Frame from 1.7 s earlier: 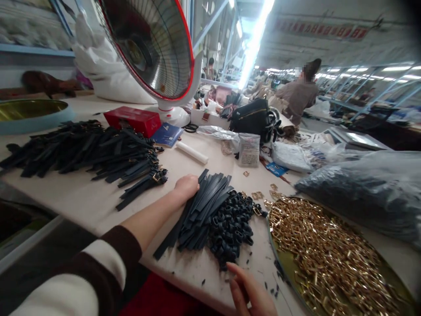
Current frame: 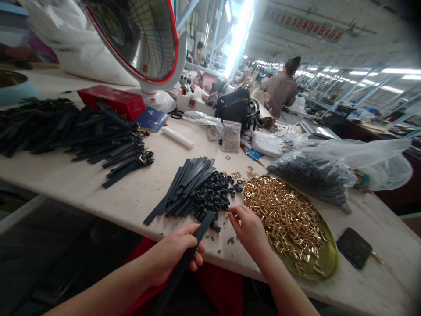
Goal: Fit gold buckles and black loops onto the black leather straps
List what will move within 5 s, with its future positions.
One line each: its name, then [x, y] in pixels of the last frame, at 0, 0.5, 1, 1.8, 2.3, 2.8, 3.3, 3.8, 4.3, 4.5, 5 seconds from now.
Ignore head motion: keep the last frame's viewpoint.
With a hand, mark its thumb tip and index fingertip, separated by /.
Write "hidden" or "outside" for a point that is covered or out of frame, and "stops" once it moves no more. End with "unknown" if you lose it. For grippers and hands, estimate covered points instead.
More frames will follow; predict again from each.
black leather strap: [189, 253] [188, 253] [201, 240] [214, 254] [209, 237] [206, 245] [201, 235] [194, 241] [205, 247] [202, 255] [203, 266]
gold buckle: hidden hidden hidden hidden hidden [257, 212] [220, 235] [220, 233] [211, 242] [214, 245] [205, 259]
small black loop: hidden [221, 209] [225, 220] [216, 252] hidden hidden hidden hidden hidden hidden hidden
left hand: [201, 243]/[207, 237] [203, 235]/[203, 239] [210, 233]/[208, 246] [215, 250]/[217, 242] [214, 235]/[209, 248] [213, 245]/[209, 256] [215, 237]/[215, 236] [201, 240]/[199, 251] [213, 249]/[216, 251] [209, 260]/[208, 263] [210, 266]/[203, 275]
right hand: [231, 213]/[229, 213] [222, 210]/[222, 213] [229, 220]/[228, 221] [217, 257]/[221, 239] [259, 212]/[257, 215] [259, 215]/[257, 218] [221, 237]/[220, 237] [220, 235]/[220, 227] [216, 243]/[214, 234] [216, 250]/[218, 243] [217, 256]/[211, 258]

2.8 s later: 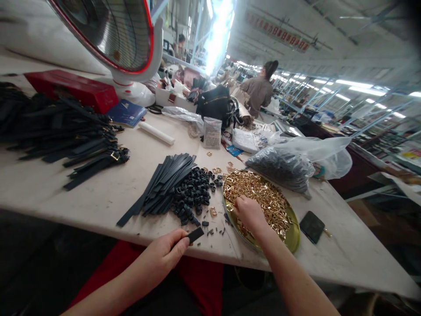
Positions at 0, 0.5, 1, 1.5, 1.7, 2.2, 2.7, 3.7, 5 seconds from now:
black leather strap: [184, 241] [176, 233] [172, 239] [183, 242] [181, 252] [180, 263] [178, 262] [176, 231] [173, 248]
gold buckle: [235, 205] [198, 229] [198, 228] [190, 237] [192, 240] [183, 255] [183, 259] hidden [179, 244]
small black loop: hidden hidden hidden hidden hidden hidden hidden [209, 198] [185, 248]
left hand: [190, 240]/[188, 252] [192, 231]/[193, 231] [179, 237]/[178, 248] [191, 244]/[195, 245] [188, 255]/[187, 258] [187, 261]/[181, 271] [189, 266]/[177, 271] [183, 229]/[182, 238] [183, 246]/[181, 237]
right hand: [237, 207]/[235, 210] [199, 231]/[198, 232] [198, 229]/[199, 222] [194, 238]/[193, 229] [194, 245]/[197, 238] [195, 250]/[190, 253] [188, 261]/[190, 266] [209, 200]/[209, 197] [189, 240]/[184, 244]

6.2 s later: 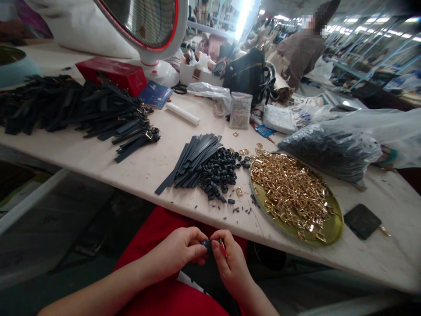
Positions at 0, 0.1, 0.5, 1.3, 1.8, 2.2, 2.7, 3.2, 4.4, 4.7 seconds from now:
black leather strap: [204, 248] [205, 248] [206, 242] [134, 160] [138, 155] stops
black leather strap: hidden hidden hidden hidden [182, 179] [195, 245] [191, 232] [207, 216] [217, 222] [215, 214]
small black loop: hidden hidden hidden hidden hidden [231, 201] [229, 200] [235, 208] [222, 219] hidden
left hand: [206, 251]/[210, 249] [207, 252]/[211, 250] [208, 244]/[213, 236] [169, 152]/[166, 152] [183, 188]/[183, 193] [217, 227]/[219, 232] [208, 217]/[213, 216] [214, 216]/[213, 225] [216, 226]/[217, 228] unknown
right hand: [214, 243]/[212, 244] [215, 244]/[211, 246] [215, 238]/[207, 235] [204, 216]/[206, 202] [224, 216]/[222, 204] [236, 197]/[233, 203] [232, 201]/[228, 202] [233, 208]/[239, 213] [222, 221]/[223, 222] [231, 210]/[227, 214]

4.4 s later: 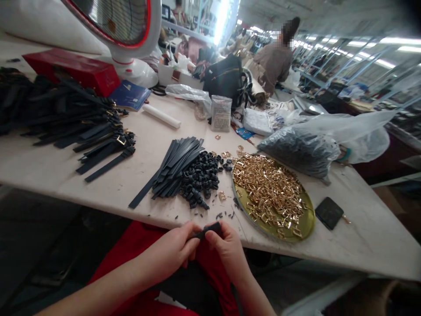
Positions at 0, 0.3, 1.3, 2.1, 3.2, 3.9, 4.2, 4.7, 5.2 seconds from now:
black leather strap: [199, 235] [197, 226] [183, 229] [185, 222] [186, 248] [182, 225] [185, 211] [184, 219] [183, 245]
gold buckle: hidden hidden [239, 180] [200, 222] [188, 242] hidden hidden hidden [191, 243]
small black loop: hidden hidden hidden hidden hidden hidden [216, 184] [201, 212] [201, 235]
right hand: [204, 234]/[206, 234] [213, 221]/[211, 224] [239, 185]/[236, 186] [198, 229]/[200, 220] [197, 245]/[194, 251] [214, 193]/[214, 196] [214, 185]/[216, 188] [203, 207]/[197, 209] [202, 234]/[200, 233]

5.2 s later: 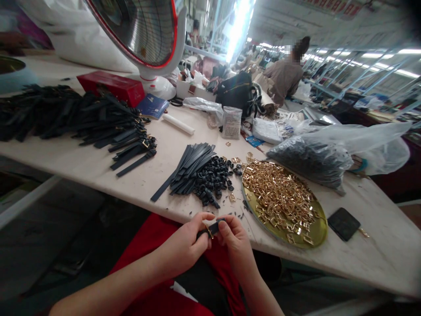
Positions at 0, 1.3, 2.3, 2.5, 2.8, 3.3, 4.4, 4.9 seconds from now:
black leather strap: [203, 233] [200, 239] [200, 264] [196, 256] [182, 231] [186, 223] [128, 161] [128, 161]
black leather strap: [167, 183] [167, 183] [167, 183] [167, 183] [167, 183] [167, 183] hidden [188, 241]
gold buckle: [209, 232] [219, 237] [219, 272] [211, 262] [193, 222] [196, 223] [154, 156] [154, 156]
small black loop: [218, 226] [206, 236] hidden hidden hidden hidden hidden hidden
left hand: [209, 233]/[216, 222] [206, 242]/[207, 240] [206, 273]/[209, 262] [204, 267]/[208, 249] [184, 230]/[183, 201] [184, 215]/[182, 228] unknown
right hand: [220, 224]/[216, 225] [211, 234]/[212, 231] [205, 267]/[201, 263] [200, 259]/[195, 248] [184, 219]/[179, 208] [183, 211]/[180, 196] [238, 195]/[236, 198] [230, 189]/[233, 192]

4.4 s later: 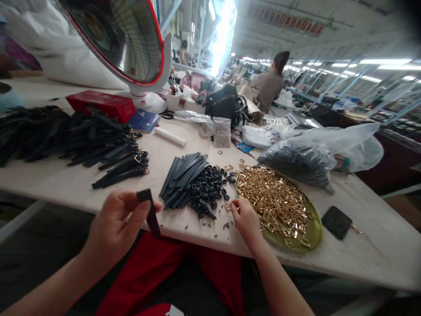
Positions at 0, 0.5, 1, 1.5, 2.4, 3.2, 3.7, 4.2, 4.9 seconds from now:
black leather strap: hidden [185, 261] [195, 236] [182, 268] [197, 264] [202, 241] [199, 236] [200, 237] [195, 239]
gold buckle: hidden hidden hidden hidden hidden hidden [246, 194] [217, 229] [200, 236]
small black loop: hidden [228, 196] [210, 225] [212, 239] [203, 260] hidden hidden hidden hidden
right hand: [234, 205]/[232, 207] [225, 199]/[229, 201] [212, 219]/[203, 224] [212, 231]/[206, 235] [206, 258]/[206, 258] [210, 235]/[210, 238] [246, 194]/[248, 194] [216, 231]/[212, 225] [204, 234]/[205, 231]

